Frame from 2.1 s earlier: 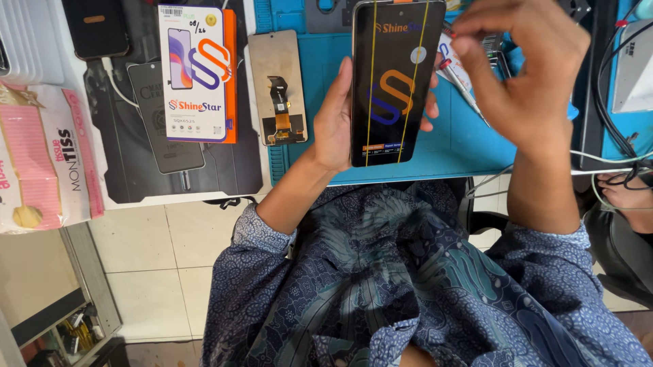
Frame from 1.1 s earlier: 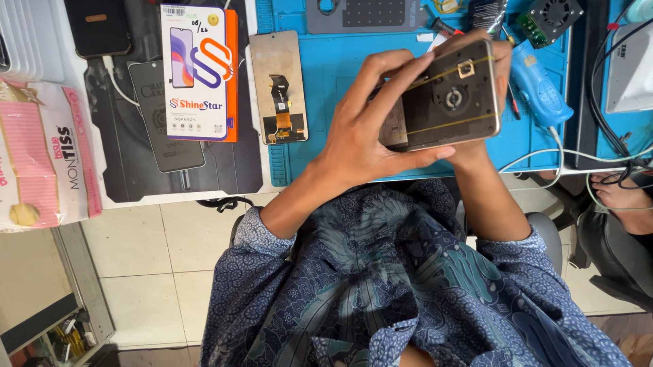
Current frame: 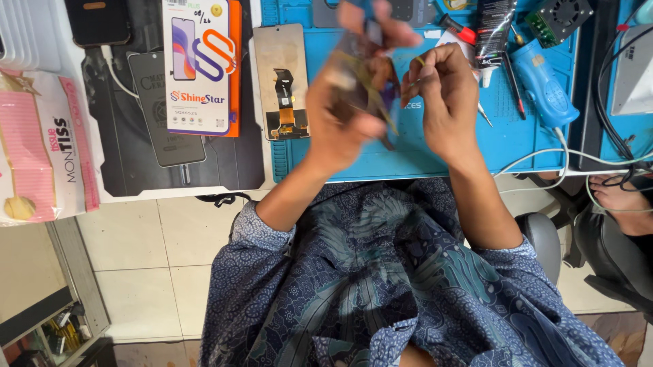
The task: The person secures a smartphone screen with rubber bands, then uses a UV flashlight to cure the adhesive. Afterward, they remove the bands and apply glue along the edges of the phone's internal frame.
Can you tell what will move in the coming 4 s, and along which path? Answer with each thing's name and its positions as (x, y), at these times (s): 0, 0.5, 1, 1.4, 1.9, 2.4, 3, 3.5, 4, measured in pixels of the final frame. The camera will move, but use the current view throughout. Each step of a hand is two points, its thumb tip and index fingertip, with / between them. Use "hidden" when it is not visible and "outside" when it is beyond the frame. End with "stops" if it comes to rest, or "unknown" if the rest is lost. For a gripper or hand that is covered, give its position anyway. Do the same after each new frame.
smartphone with open back: (365, 71) (325, 57) (309, 61) (323, 62) (419, 48) (388, 80) (382, 73) (396, 104) (392, 107)
yellow rubber band: (367, 87) (315, 65) (309, 85) (335, 80) (474, 53) hidden hidden hidden hidden
left hand: (374, 126)/(386, 29) (261, 47)/(347, 12) (292, 118)/(310, 17) (343, 102)/(303, 24) (397, 101)/(412, 43) (336, 48)/(424, 43) (385, 77)/(368, 31) (367, 145)/(352, 48) (361, 145)/(348, 81)
right hand: (423, 66)/(422, 68) (453, 22)/(455, 23) (370, 119)/(371, 112) (375, 142)/(379, 140) (507, 53)/(499, 54) (482, 2)/(483, 2) (410, 135)/(415, 86) (457, 77)/(410, 99) (429, 148)/(435, 64)

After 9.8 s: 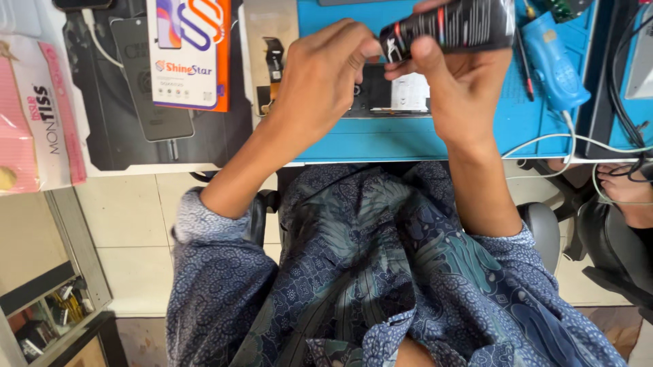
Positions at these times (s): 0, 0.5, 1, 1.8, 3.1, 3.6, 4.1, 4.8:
black glue tube: (454, 28) (427, 79) (423, 74) (407, 75) (413, 72) (415, 75) (425, 70) (404, 67)
small white glue cap: (410, 43) (358, 63) (345, 38) hidden (332, 64) stops
left hand: (376, 44)/(367, 46) (360, 38)/(348, 52) (337, 35)/(334, 30) (342, 89)/(339, 36) outside outside outside (363, 120)/(348, 7)
right hand: (417, 39)/(421, 15) (389, 73)/(407, 49) (385, 69)/(398, 61) (375, 72)/(389, 73) (382, 75)/(391, 66) (385, 77)/(394, 67) (393, 67)/(403, 51) (373, 67)/(383, 60)

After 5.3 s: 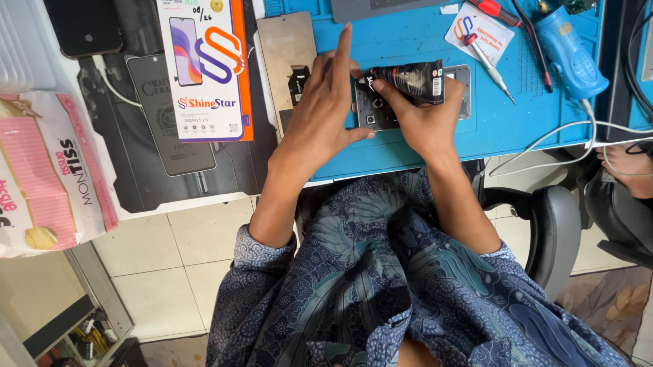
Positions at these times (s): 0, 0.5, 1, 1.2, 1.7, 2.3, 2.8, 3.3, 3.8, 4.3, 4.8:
smartphone with open back: (410, 99) (410, 100) (409, 100) (409, 100) (409, 101) (408, 101) (409, 101) (404, 101) (402, 106) (404, 111) (399, 113)
black glue tube: (411, 82) (413, 83) (414, 85) (415, 85) (421, 88) (428, 89) (433, 90) (442, 88) (446, 87) (432, 94) (424, 97)
left hand: (369, 137)/(344, 26) (369, 137)/(337, 26) (370, 135)/(330, 24) (370, 134)/(329, 24) (370, 135)/(329, 23) (369, 136)/(333, 25) stops
right hand: (376, 81)/(385, 73) (379, 81)/(389, 76) (379, 78)/(392, 80) (381, 78)/(394, 84) (386, 80)/(399, 85) (395, 79)/(407, 83) (400, 79)/(413, 83) (412, 76)/(422, 71) (412, 77)/(421, 67) (400, 86)/(412, 70) (394, 89)/(405, 72)

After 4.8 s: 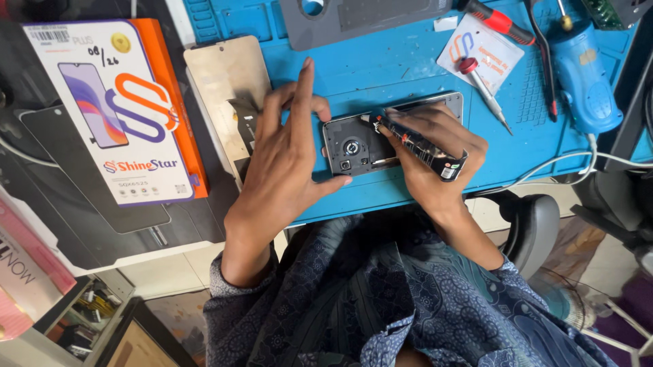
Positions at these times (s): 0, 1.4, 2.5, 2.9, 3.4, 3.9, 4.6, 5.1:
black glue tube: (420, 147) (437, 149) (470, 144) (441, 150) (441, 149) (444, 149) (453, 145) (462, 145)
right hand: (385, 129)/(399, 114) (403, 129)/(416, 115) (419, 125)/(439, 101) (400, 131)/(415, 112) (406, 126)/(416, 111) (408, 123)/(422, 110) (416, 119)/(430, 105) (425, 119)/(439, 107)

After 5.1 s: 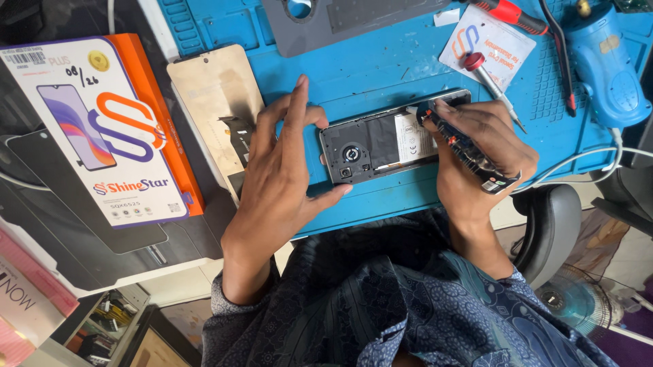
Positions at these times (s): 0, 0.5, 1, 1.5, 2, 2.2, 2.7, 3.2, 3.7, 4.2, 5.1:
black glue tube: (467, 149) (473, 149) (457, 155) (458, 153) (457, 155) (453, 156) (473, 152) (479, 152) (481, 150) (489, 149) (493, 149)
right hand: (427, 121)/(442, 109) (432, 119)/(449, 109) (421, 127)/(434, 113) (426, 124)/(437, 113) (430, 126)/(437, 112) (429, 131)/(435, 113) (439, 119)/(453, 109) (446, 120)/(461, 109) (449, 116)/(461, 107) (452, 113)/(470, 105) (455, 112)/(474, 103)

